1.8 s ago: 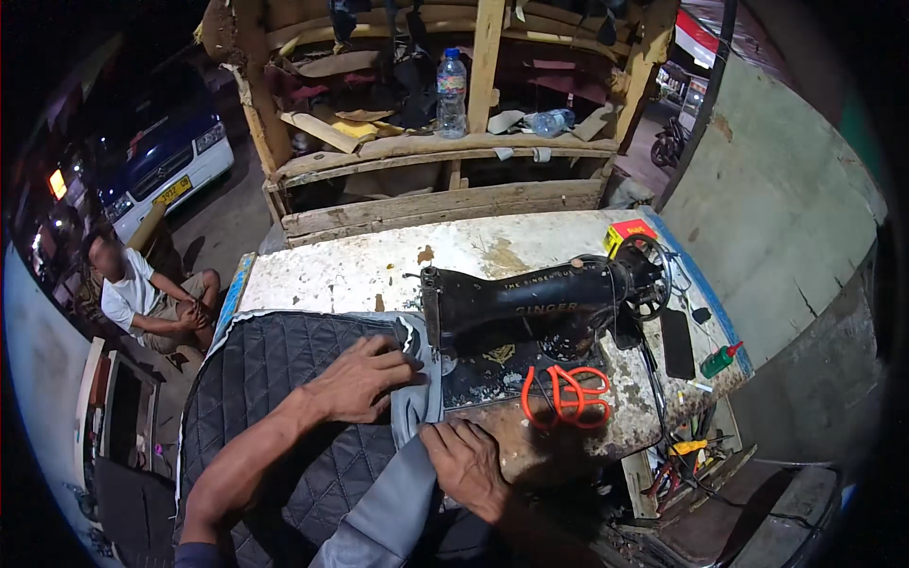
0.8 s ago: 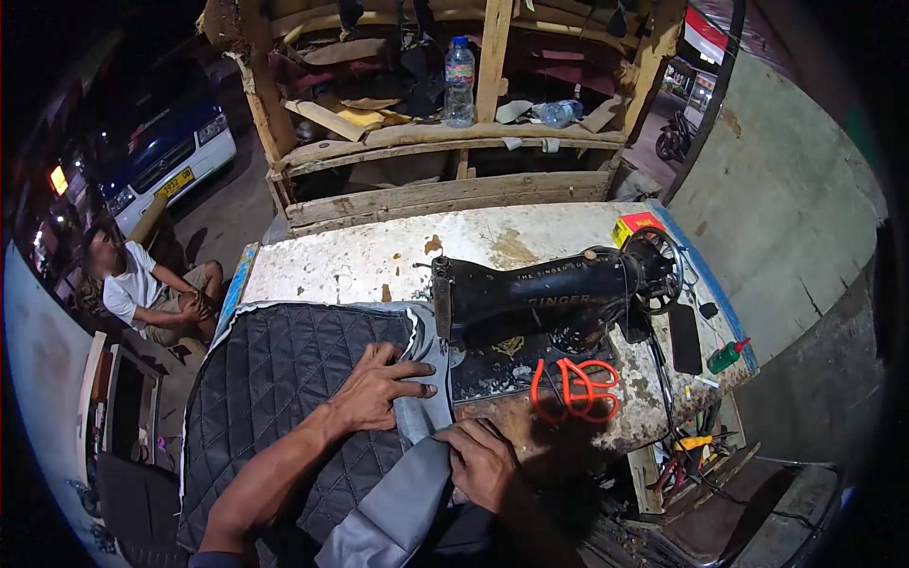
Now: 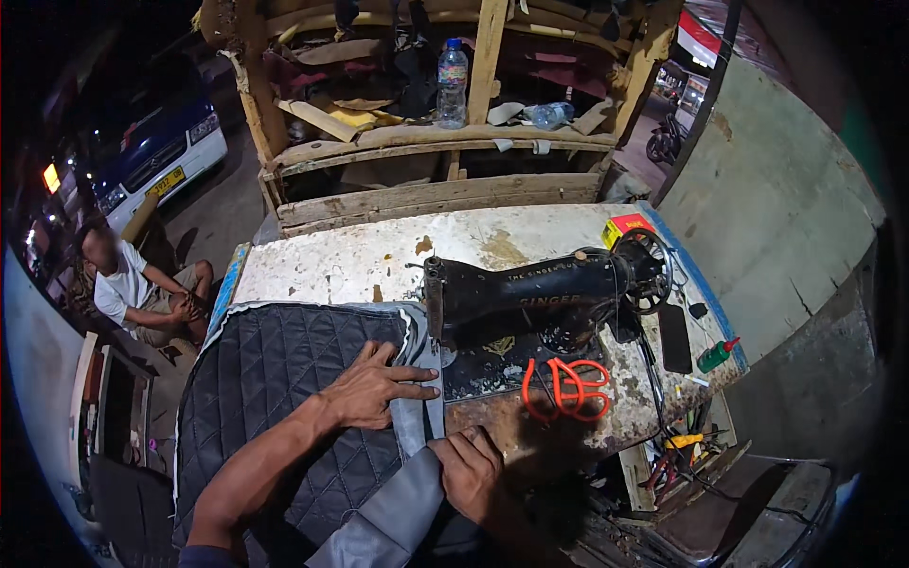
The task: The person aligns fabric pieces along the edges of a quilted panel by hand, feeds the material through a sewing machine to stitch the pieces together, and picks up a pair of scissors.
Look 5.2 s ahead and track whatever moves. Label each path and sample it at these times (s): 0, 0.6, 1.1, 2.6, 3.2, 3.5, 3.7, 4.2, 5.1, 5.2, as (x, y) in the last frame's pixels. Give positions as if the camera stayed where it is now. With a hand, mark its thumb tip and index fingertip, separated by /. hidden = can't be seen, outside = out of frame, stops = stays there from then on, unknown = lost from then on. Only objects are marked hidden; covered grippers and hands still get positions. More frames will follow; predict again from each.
black quilted panel with grey fabric edging: (301, 419) (305, 409) (314, 397) (313, 409) (318, 414) (313, 412) (318, 412) (313, 410) (315, 382) (316, 378)
left hand: (387, 409)/(434, 396) (385, 409)/(434, 396) (400, 393)/(434, 383) (411, 425)/(435, 399) (390, 396)/(400, 387) (397, 430)/(422, 411) (396, 434)/(435, 412) (392, 434)/(435, 414) (383, 407)/(433, 390) (382, 402)/(431, 384)
right hand: (442, 461)/(432, 442) (444, 469)/(438, 449) (446, 457)/(441, 434) (378, 503)/(399, 457) (420, 500)/(422, 462) (435, 508)/(433, 471) (438, 511)/(435, 473) (436, 508)/(436, 477) (431, 483)/(434, 461) (433, 477)/(437, 452)

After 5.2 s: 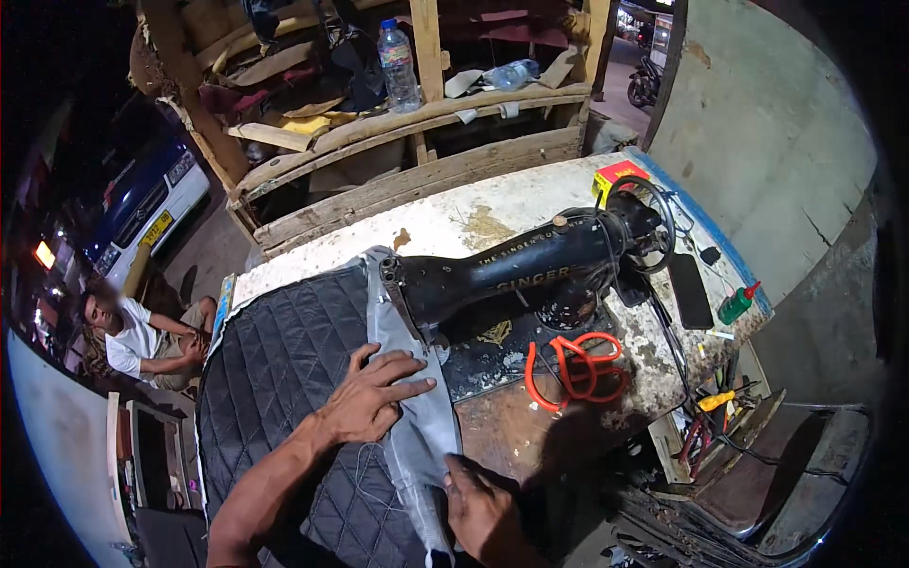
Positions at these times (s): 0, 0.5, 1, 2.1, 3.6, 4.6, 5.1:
black quilted panel with grey fabric edging: (313, 400) (312, 385) (309, 385) (307, 392) (301, 377) (304, 381) (303, 373)
left hand: (385, 411)/(432, 385) (381, 385)/(426, 365) (402, 428)/(432, 412) (400, 438)/(436, 429) (405, 399)/(436, 386) (418, 436)/(433, 417) (420, 417)/(433, 402)
right hand: (448, 482)/(449, 456) (446, 461)/(445, 433) (441, 470)/(437, 444) (431, 497)/(432, 472) (444, 453)/(438, 430) (449, 490)/(442, 467) (457, 484)/(447, 451)

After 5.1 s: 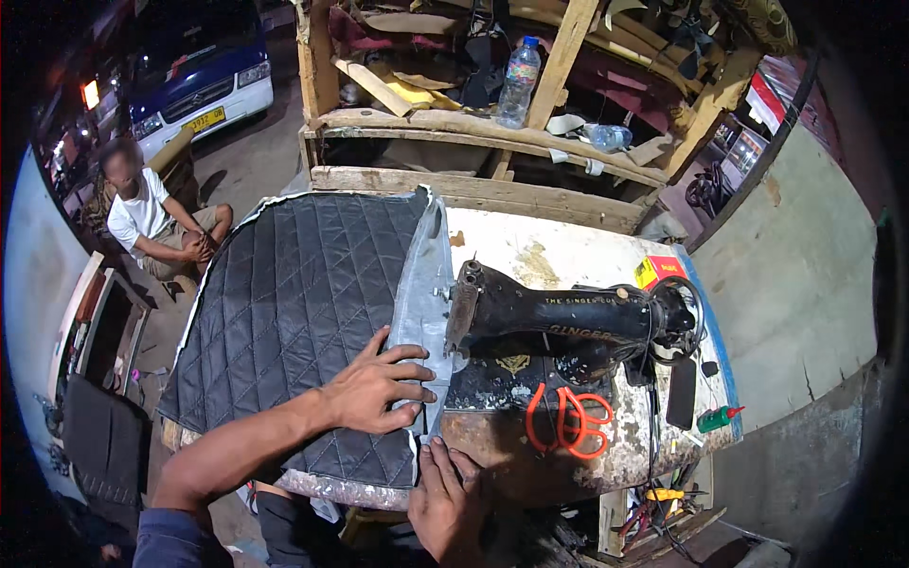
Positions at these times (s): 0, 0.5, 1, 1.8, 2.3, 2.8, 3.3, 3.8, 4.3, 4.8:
black quilted panel with grey fabric edging: (315, 324) (317, 307) (319, 303) (310, 303) (314, 298) (322, 288) (306, 310) (299, 291) (276, 303) (299, 274)
left hand: (411, 410)/(428, 401) (419, 386)/(437, 375) (407, 400)/(429, 392) (426, 390)/(436, 382) (420, 395)/(437, 387) (427, 382)/(440, 377) (448, 382)/(458, 372) (462, 369)/(472, 352) (274, 322)/(275, 306) (311, 325)/(317, 307)
right hand: (421, 485)/(425, 452) (439, 468)/(446, 430) (435, 458)/(445, 431) (431, 452)/(435, 435) (427, 451)/(435, 440) (421, 438)/(429, 431) (427, 444)/(437, 421) (437, 417)/(449, 402) (445, 416)/(454, 395) (458, 420)/(466, 409)

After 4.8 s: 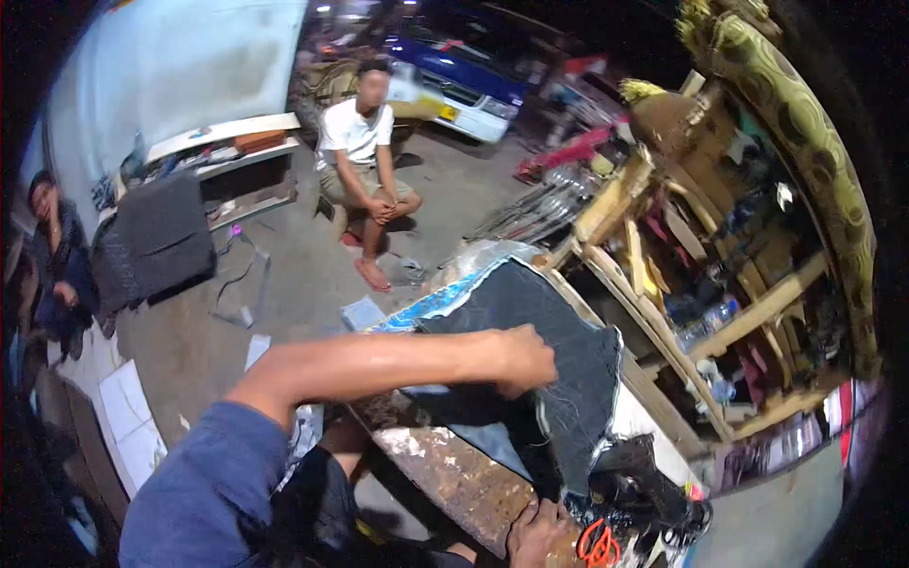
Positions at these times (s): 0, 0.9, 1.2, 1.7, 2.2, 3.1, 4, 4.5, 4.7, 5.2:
black quilted panel with grey fabric edging: (528, 348) (544, 365) (538, 363) (531, 363) (529, 359) (523, 350) (521, 351) (522, 350) (520, 350) (507, 340)
left hand: (512, 386)/(521, 377) (521, 457)/(550, 458) (518, 467)/(533, 462) (510, 464)/(543, 466) (513, 452)/(543, 461) (511, 447)/(543, 456) (507, 456)/(540, 465) (515, 453)/(545, 460) (514, 454)/(546, 459) (478, 435)/(513, 442)
right hand: (531, 502)/(540, 498) (499, 492)/(525, 480) (489, 488)/(514, 479) (492, 486)/(518, 477) (493, 477)/(524, 469) (576, 456)/(566, 455) (606, 437)/(598, 422) (600, 439)/(594, 423) (614, 440)/(602, 424) (647, 509)/(631, 508)

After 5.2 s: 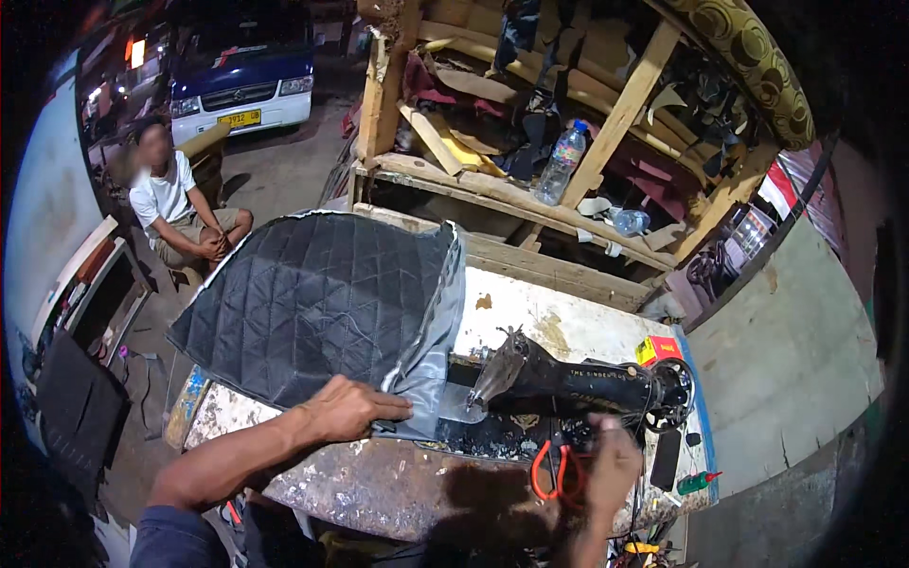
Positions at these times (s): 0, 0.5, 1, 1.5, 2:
black quilted panel with grey fabric edging: (334, 310) (248, 362) (250, 365) (253, 365) (248, 370)
large orange-handled scissors: (555, 456) (562, 445) (472, 498) (412, 505) (405, 486)
left hand: (363, 422)/(404, 411) (303, 498)/(324, 466) (345, 430)/(319, 391) (302, 403)/(299, 404) (282, 394)/(288, 396)
right hand: (604, 419)/(587, 422) (551, 476)/(571, 449) (463, 539)/(478, 502) (395, 512)/(384, 504) (412, 497)/(392, 480)

